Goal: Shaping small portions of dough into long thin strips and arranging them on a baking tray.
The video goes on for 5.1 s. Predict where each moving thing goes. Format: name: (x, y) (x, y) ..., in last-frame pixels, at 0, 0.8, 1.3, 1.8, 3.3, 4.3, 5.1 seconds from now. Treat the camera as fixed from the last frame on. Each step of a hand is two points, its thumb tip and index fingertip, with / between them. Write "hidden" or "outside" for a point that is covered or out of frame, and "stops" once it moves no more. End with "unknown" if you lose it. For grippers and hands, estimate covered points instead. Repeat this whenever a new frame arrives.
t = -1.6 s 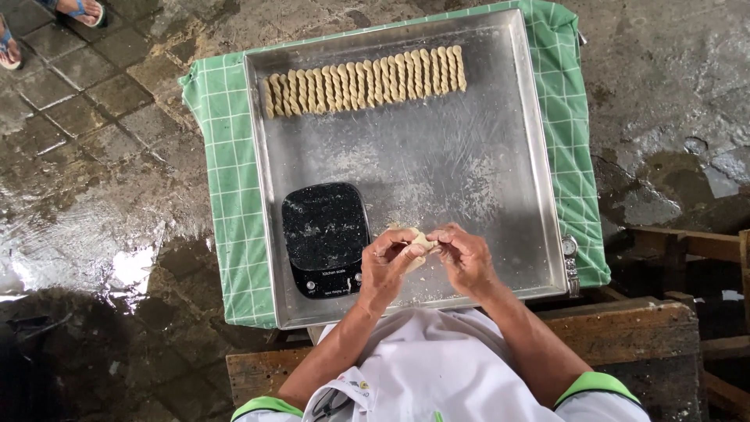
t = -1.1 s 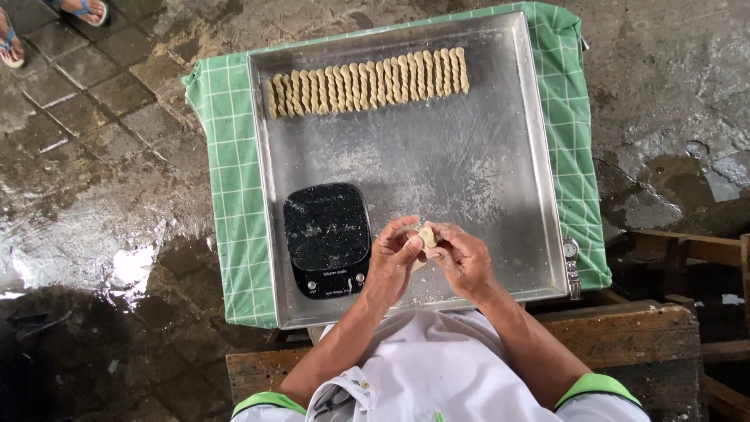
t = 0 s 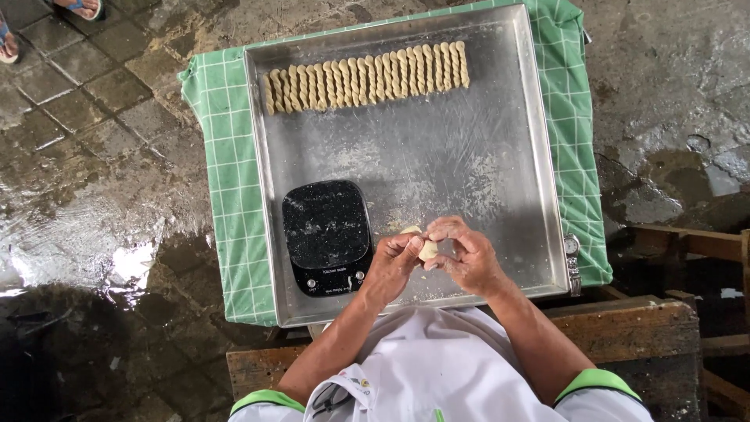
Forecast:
small piece of dough: (428, 250) (421, 244) (424, 239) (428, 232) (424, 235) (429, 246) (422, 230)
left hand: (425, 237)/(429, 256) (417, 237)/(424, 239) (420, 237)/(428, 227) (425, 231)/(421, 223) (428, 247)/(425, 255) (427, 242)/(437, 224) (420, 232)/(423, 219)
right hand: (422, 262)/(430, 240) (430, 243)/(432, 234) (433, 238)/(433, 236) (426, 242)/(429, 232) (429, 249)/(429, 241) (440, 237)/(448, 236) (424, 239)/(432, 233)

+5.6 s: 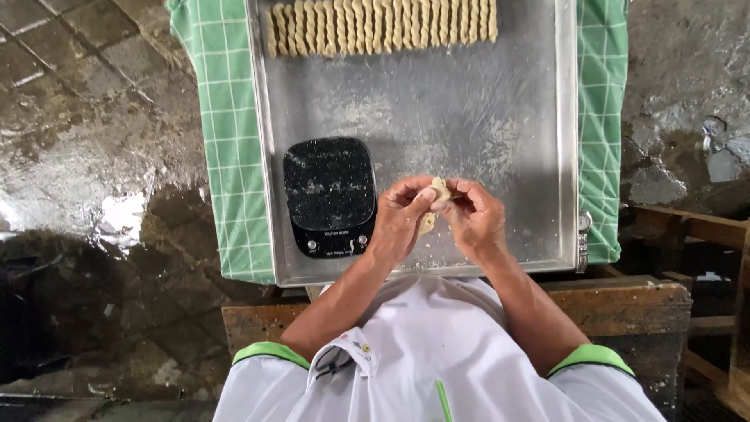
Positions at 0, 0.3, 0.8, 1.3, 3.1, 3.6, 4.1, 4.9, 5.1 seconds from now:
left hand: (437, 187)/(437, 178) (429, 187)/(437, 191) (425, 197)/(424, 188) (434, 206)/(432, 195) (381, 203)/(412, 153) (409, 237)/(418, 161) (377, 209)/(416, 148) (378, 208)/(417, 145) (387, 206)/(419, 150)
right hand: (433, 200)/(444, 189) (445, 195)/(455, 180) (428, 210)/(438, 195) (443, 194)/(441, 207) (404, 245)/(435, 154) (401, 272)/(425, 164) (431, 240)/(463, 153) (423, 235)/(440, 164) (406, 283)/(427, 182)

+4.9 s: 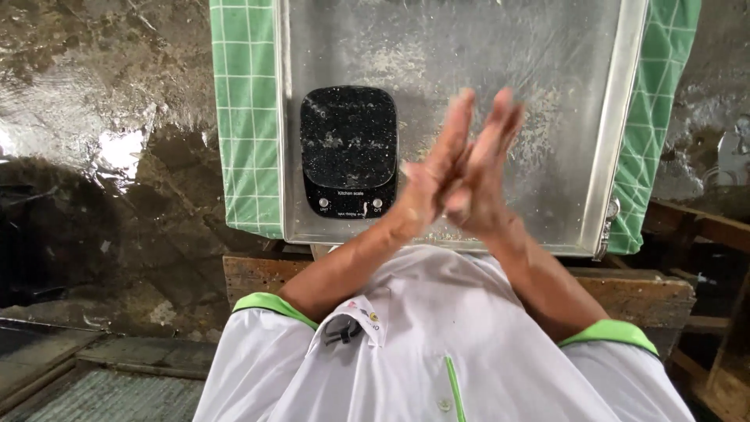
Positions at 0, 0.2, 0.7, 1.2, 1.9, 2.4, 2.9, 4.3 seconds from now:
left hand: (411, 166)/(462, 99) (420, 165)/(461, 106) (405, 169)/(449, 108) (392, 159)/(437, 93) (416, 173)/(451, 167) (410, 170)/(461, 110) (419, 150)/(458, 91) (361, 113)/(389, 47)
right hand: (455, 202)/(489, 123) (427, 251)/(465, 144) (400, 211)/(464, 113) (440, 199)/(465, 128) (450, 175)/(514, 116) (468, 198)/(505, 126) (449, 223)/(455, 154) (448, 168)/(452, 145)

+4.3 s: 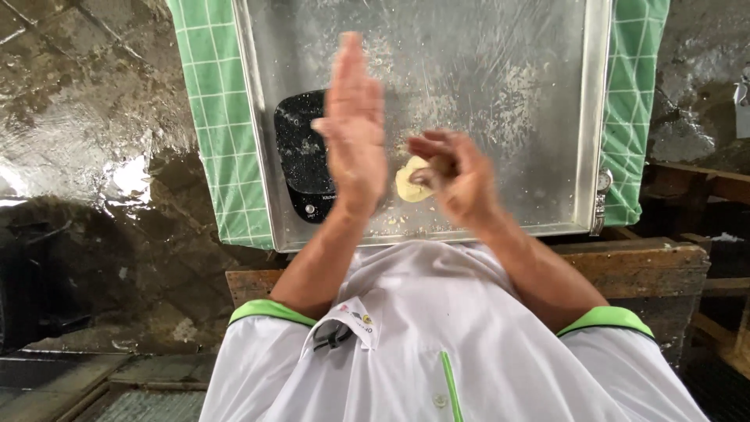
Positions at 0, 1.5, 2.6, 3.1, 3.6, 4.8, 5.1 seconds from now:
small piece of dough: hidden (464, 93) (461, 88) (461, 114) (461, 137) (463, 84) (477, 121)
left hand: (318, 121)/(340, 52) (280, 84)/(244, 66) (288, 87)/(262, 72) (293, 88)/(264, 71) stops
right hand: (424, 162)/(425, 139) (435, 37)/outside (434, 92)/(458, 39) (442, 81)/(452, 34) (442, 149)/(458, 102) (429, 63)/(462, 8) (437, 163)/(456, 114)

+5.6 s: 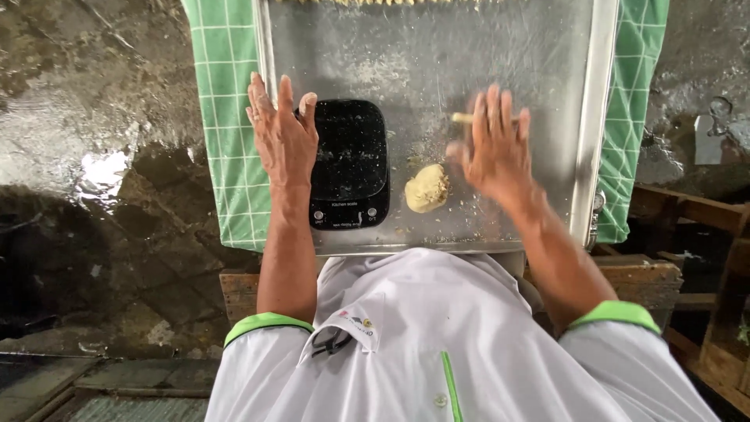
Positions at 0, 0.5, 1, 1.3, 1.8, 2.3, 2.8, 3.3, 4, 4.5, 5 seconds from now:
small piece of dough: (483, 118) (488, 123) (489, 125) (488, 141) (491, 128) (489, 136) (489, 125) (484, 127) (484, 138) stops
left hand: (314, 98)/(287, 78) (314, 97)/(288, 79) (313, 95)/(288, 80) (315, 94)/(288, 78) (316, 98)/(289, 79) (464, 180)/(472, 146) (464, 163)/(471, 120) (461, 171)/(470, 128) (461, 175)/(466, 136) (456, 186)/(467, 145) (471, 180)/(476, 142)
right hand: (452, 146)/(482, 96) (446, 153)/(477, 101) (439, 150)/(470, 103) (443, 186)/(468, 141) (467, 155)/(495, 107) (471, 185)/(501, 147) (478, 156)/(505, 117) (470, 157)/(492, 121) (473, 168)/(500, 133) (476, 183)/(496, 148) (476, 178)/(494, 138)

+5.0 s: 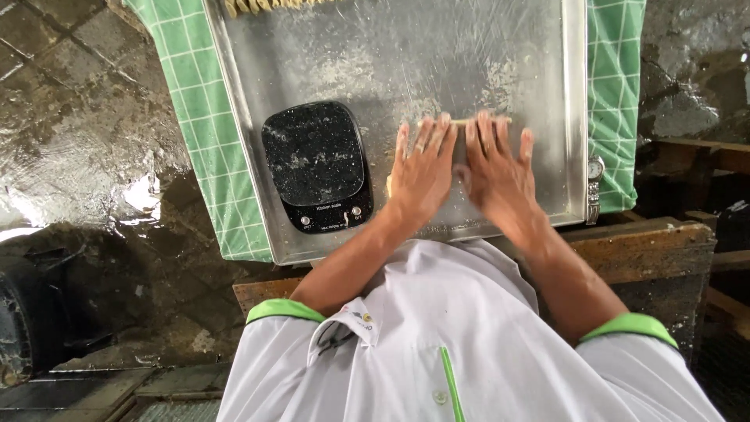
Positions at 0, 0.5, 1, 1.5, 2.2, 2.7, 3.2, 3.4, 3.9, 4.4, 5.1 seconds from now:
left hand: (453, 166)/(452, 125) (445, 151)/(454, 107) (452, 149)/(460, 109) (453, 162)/(459, 125) (455, 150)/(464, 111) (445, 170)/(462, 124) (435, 178)/(451, 133) (441, 159)/(446, 115) (422, 154)/(429, 110) (461, 90)/(451, 48) (417, 102)/(407, 57)
right hand: (456, 163)/(469, 119) (457, 146)/(485, 98) (458, 142)/(473, 99) (459, 159)/(475, 119) (461, 148)/(478, 103) (462, 167)/(475, 122) (456, 174)/(473, 132) (449, 155)/(469, 109) (458, 139)/(475, 99) (466, 92)/(486, 50) (454, 138)/(481, 96)

